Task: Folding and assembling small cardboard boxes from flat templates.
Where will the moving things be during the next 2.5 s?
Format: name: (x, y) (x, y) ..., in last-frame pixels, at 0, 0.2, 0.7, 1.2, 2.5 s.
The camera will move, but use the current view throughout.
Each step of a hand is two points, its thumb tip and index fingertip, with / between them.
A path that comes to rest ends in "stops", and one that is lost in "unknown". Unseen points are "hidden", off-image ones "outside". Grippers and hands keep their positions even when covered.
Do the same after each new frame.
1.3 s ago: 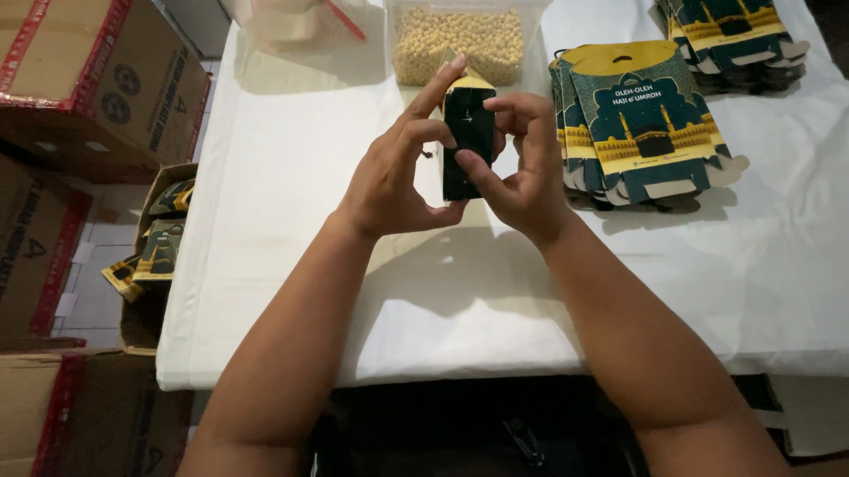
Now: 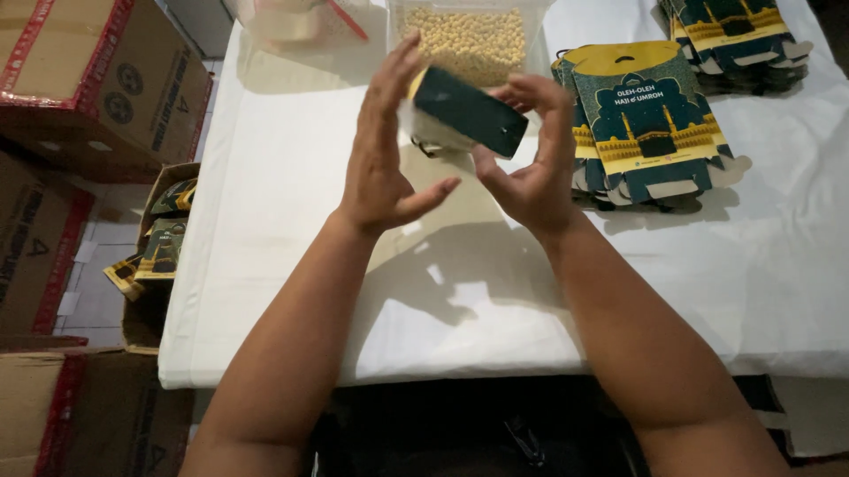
green and yellow cardboard gift box: (466, 115) (458, 130) (460, 140) (468, 133) (451, 122)
left hand: (463, 175)/(417, 61) (448, 149)/(431, 104) (451, 175)/(436, 122) (462, 151)/(438, 99) (478, 182)/(399, 65)
right hand: (481, 148)/(510, 85) (472, 155)/(496, 98) (466, 165)/(490, 121) (469, 155)/(509, 105) (489, 152)/(472, 90)

